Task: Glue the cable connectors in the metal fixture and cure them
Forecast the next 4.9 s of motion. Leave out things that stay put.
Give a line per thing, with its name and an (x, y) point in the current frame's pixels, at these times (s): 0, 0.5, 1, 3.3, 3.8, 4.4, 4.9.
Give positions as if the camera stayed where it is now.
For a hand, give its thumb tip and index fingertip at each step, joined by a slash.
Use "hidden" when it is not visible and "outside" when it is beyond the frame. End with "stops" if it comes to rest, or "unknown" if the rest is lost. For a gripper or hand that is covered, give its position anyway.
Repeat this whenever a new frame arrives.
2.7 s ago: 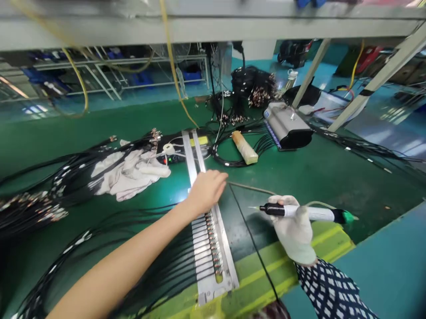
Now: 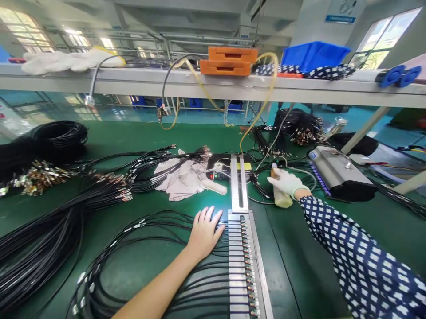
metal fixture with sliding slotted cover: (245, 264) (223, 235) (245, 268) hidden outside outside outside
bunch of black cables with connectors: (146, 257) (146, 257) (153, 277) (366, 293) (349, 257) (364, 257) (364, 257)
silver UV curing lamp: (339, 173) (339, 173) (339, 173) (339, 173) (339, 173) (330, 170) (421, 202)
left hand: (221, 224)/(221, 211) (222, 224)/(221, 210) (222, 224)/(218, 212) (346, 284)/(328, 286) (290, 236)/(281, 233) (289, 232)/(283, 234) (288, 232)/(282, 233)
right hand: (265, 174)/(271, 170) (231, 148)/(236, 147) outside unknown

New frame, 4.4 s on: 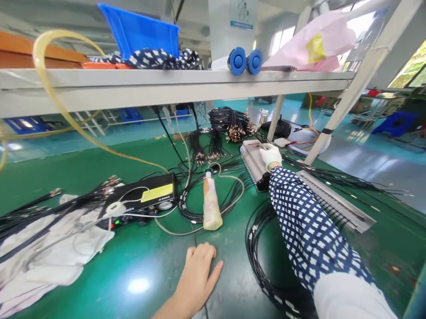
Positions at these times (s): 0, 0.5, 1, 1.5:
silver UV curing lamp: (258, 163) (320, 174) (332, 189) (335, 188)
right hand: (259, 146)/(261, 145) (326, 151)/(328, 150) (339, 167)/(340, 168) (342, 169)/(345, 169)

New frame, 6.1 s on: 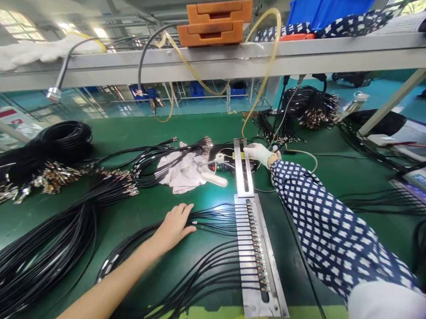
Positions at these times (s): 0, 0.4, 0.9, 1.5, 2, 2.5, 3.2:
bunch of black cables with connectors: (170, 257) (166, 274) (172, 268) (167, 271) (167, 269) (165, 266) (164, 260)
left hand: (193, 225)/(194, 207) (191, 226)/(187, 226) (204, 215)/(192, 217) (194, 219)/(179, 228) (191, 214)/(179, 224) (203, 294)/(198, 256) (214, 267)/(202, 280)
right hand: (242, 147)/(243, 145) (255, 199)/(251, 192) stops

